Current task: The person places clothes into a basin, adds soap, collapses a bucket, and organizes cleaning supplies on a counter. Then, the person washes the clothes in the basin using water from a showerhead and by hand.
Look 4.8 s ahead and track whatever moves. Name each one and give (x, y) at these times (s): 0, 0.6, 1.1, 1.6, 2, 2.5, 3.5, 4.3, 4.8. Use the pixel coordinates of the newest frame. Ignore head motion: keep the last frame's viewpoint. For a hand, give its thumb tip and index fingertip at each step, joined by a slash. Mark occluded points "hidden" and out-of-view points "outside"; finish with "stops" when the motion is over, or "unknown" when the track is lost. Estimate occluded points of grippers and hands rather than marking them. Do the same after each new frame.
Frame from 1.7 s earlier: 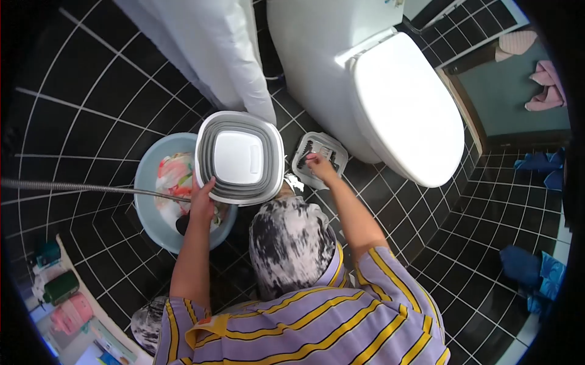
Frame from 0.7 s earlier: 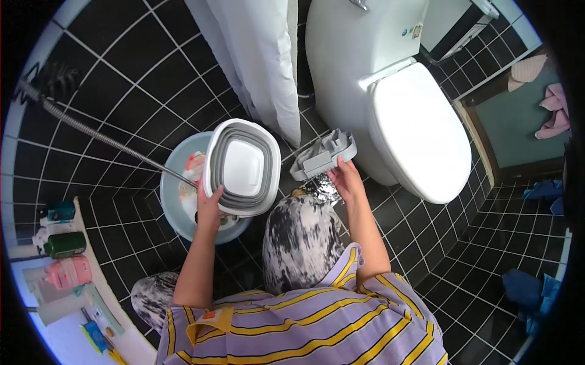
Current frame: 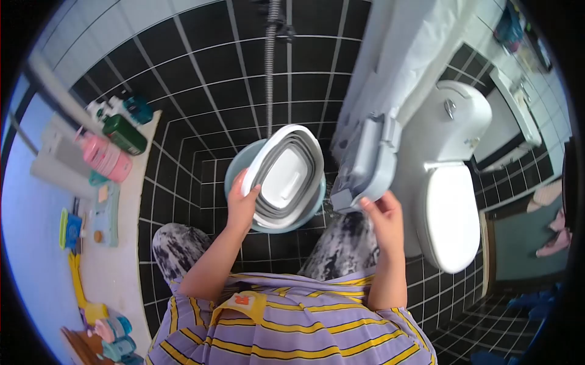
white and grey collapsible bucket: (284, 177) (243, 156) (169, 121) (32, 201) (34, 195) (35, 188) (32, 204) (24, 231) hidden
grey plastic wringer lid: (367, 164) (200, 166) (113, 149) (17, 131) (28, 109) (43, 106) (43, 123) stops
left hand: (259, 187)/(253, 169) (190, 199)/(184, 189) (123, 200)/(123, 202) (18, 216)/(25, 220) unknown
right hand: (363, 201)/(363, 187) (227, 198)/(214, 196) (139, 166)/(126, 173) unknown

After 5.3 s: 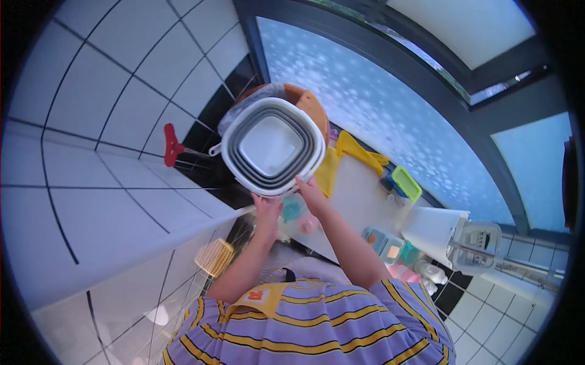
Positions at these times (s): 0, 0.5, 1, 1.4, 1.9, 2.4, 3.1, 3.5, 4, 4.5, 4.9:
yellow rubber glove: (327, 172) (327, 172) (321, 171) (337, 182) (333, 189) (339, 190) (336, 220) (338, 233) (383, 185) (370, 126) (260, 97)
yellow rubber glove: (360, 151) (360, 151) (360, 151) (360, 151) (360, 151) (367, 168) (394, 207) (345, 240) (392, 199) (379, 110) (273, 82)
left hand: (278, 197)/(257, 185) (301, 202)/(292, 192) (324, 185)/(321, 180) (344, 187)/(327, 166) (329, 182)/(328, 178) (344, 189)/(333, 175) (340, 219)/(340, 204) (331, 217)/(344, 210) (381, 210)/(376, 155) (362, 126)/(368, 115) (250, 107)/(247, 91)
right hand: (296, 177)/(298, 171) (323, 186)/(322, 184) (324, 181)/(333, 179) (345, 177)/(336, 177) (337, 161)/(336, 155) (383, 168)/(386, 162) (424, 217)/(426, 208) (363, 277)/(362, 269) (433, 197)/(441, 183) (428, 115)/(427, 104) (302, 77)/(298, 70)

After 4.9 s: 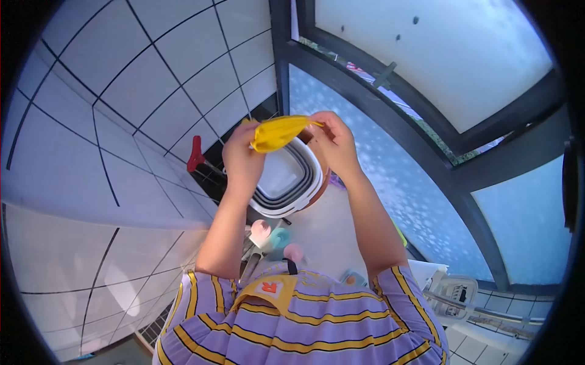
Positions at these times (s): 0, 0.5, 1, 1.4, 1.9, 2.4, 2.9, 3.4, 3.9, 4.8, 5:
yellow rubber glove: (277, 135) (273, 181) (277, 184) stops
yellow rubber glove: (289, 125) (277, 185) stops
light blue double soap dish: (353, 278) (353, 278) (353, 278) (353, 278) (359, 289) (352, 282) (343, 275) (342, 274) (358, 264) (349, 259) (350, 259)
left hand: (267, 141)/(268, 129) (287, 233)/(288, 208) (308, 233)/(313, 213) (345, 263)/(351, 253) (341, 286)/(340, 273) (335, 273)/(334, 264) (326, 264)/(331, 254) (325, 265)/(329, 253) (346, 256)/(347, 242) (331, 257)/(332, 244) (332, 257)/(334, 245)
right hand: (310, 127)/(309, 121) (309, 208)/(302, 203) (327, 235)/(323, 222) (376, 266)/(373, 263) (367, 302)/(371, 297) (365, 296)/(374, 294) (356, 292)/(362, 287) (354, 292)/(360, 287) (365, 283)/(371, 278) (376, 263)/(378, 259) (384, 257)/(388, 252)

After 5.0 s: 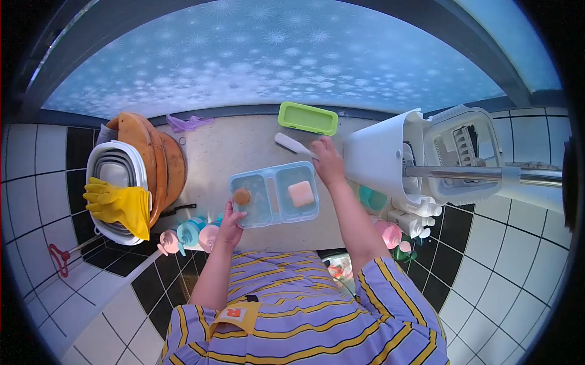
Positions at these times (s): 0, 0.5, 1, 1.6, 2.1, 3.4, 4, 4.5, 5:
light blue double soap dish: (274, 194) (273, 194) (286, 160) (307, 132) stops
grey scrub brush: (295, 146) (287, 143) (343, 128) (352, 128) (352, 137) (132, 179) stops
blue box with green lid: (308, 119) (307, 128) stops
thin purple glove: (188, 123) (188, 123) (188, 123) (188, 123) (188, 123) (188, 123) (188, 123) (186, 124) (196, 189)
small translucent white scrap: hidden hidden hidden hidden hidden (166, 211) (202, 187) hidden hidden
left hand: (245, 214)/(239, 196) (242, 214)/(237, 195) (252, 180)/(246, 158) (279, 143)/(271, 129) (272, 147)/(253, 138) (170, 214)/(162, 201) (202, 185)/(203, 180) (192, 184)/(193, 179) (175, 188)/(189, 179)
right hand: (317, 156)/(315, 147) (312, 143)/(306, 137) (331, 153)/(324, 153) (346, 142)/(345, 138) (343, 155)/(349, 147) (177, 156)/(176, 156) (204, 133)/(204, 130) (191, 137)/(190, 133) (192, 190)/(187, 178)

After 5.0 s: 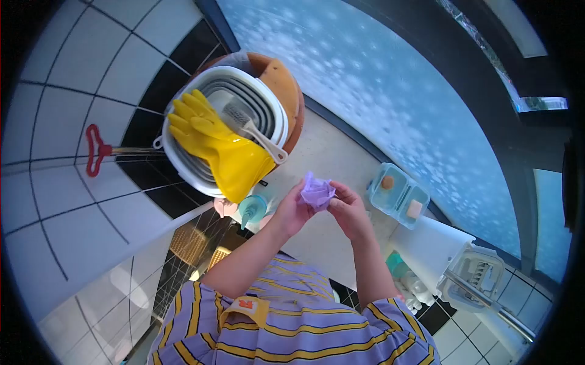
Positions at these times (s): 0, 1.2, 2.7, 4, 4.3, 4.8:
thin purple glove: (316, 192) (216, 128) stops
small white round cap: (368, 215) (368, 215) (368, 215) (380, 234) (393, 230) (390, 195)
left hand: (303, 179)/(316, 179) (285, 263)/(288, 255) (372, 307)/(379, 293) (336, 262)/(335, 259) (339, 263)/(338, 261) (337, 259)/(335, 257)
right hand: (331, 200)/(327, 184) (330, 266)/(329, 260) (371, 319)/(387, 307) (385, 240)/(377, 228) (393, 236)/(394, 227) (390, 212)/(408, 201)

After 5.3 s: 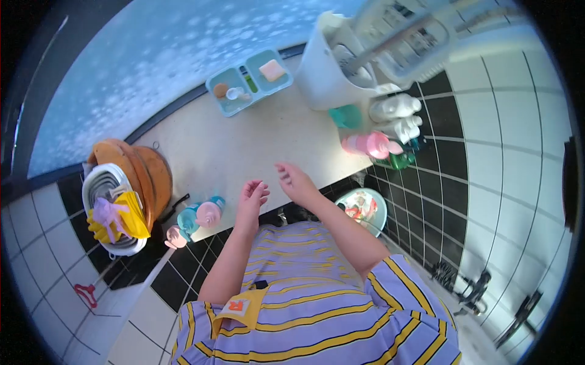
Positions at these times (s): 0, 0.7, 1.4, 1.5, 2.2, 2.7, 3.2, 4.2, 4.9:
black showerhead with hose: (341, 207) (341, 207) (341, 207) (341, 207) (341, 207) (341, 207) (341, 207) (343, 214) (368, 234)
small wooden stool: hidden hidden hidden hidden (287, 235) (286, 233) (297, 222) hidden hidden
left hand: (261, 184)/(262, 182) (366, 232)/(363, 227) (381, 248)/(379, 244) (377, 241)/(375, 238) (356, 213)/(355, 211) (368, 210)/(369, 209) (377, 210)/(378, 208) (372, 218)/(375, 216) (375, 225)/(379, 230)
right hand: (281, 181)/(278, 165) (369, 270)/(374, 262) (372, 281)/(373, 275) (369, 273)/(369, 269) (296, 227)/(294, 225) (297, 224)/(296, 222) (310, 216)/(310, 214) (346, 227)/(348, 224) (360, 248)/(364, 243)

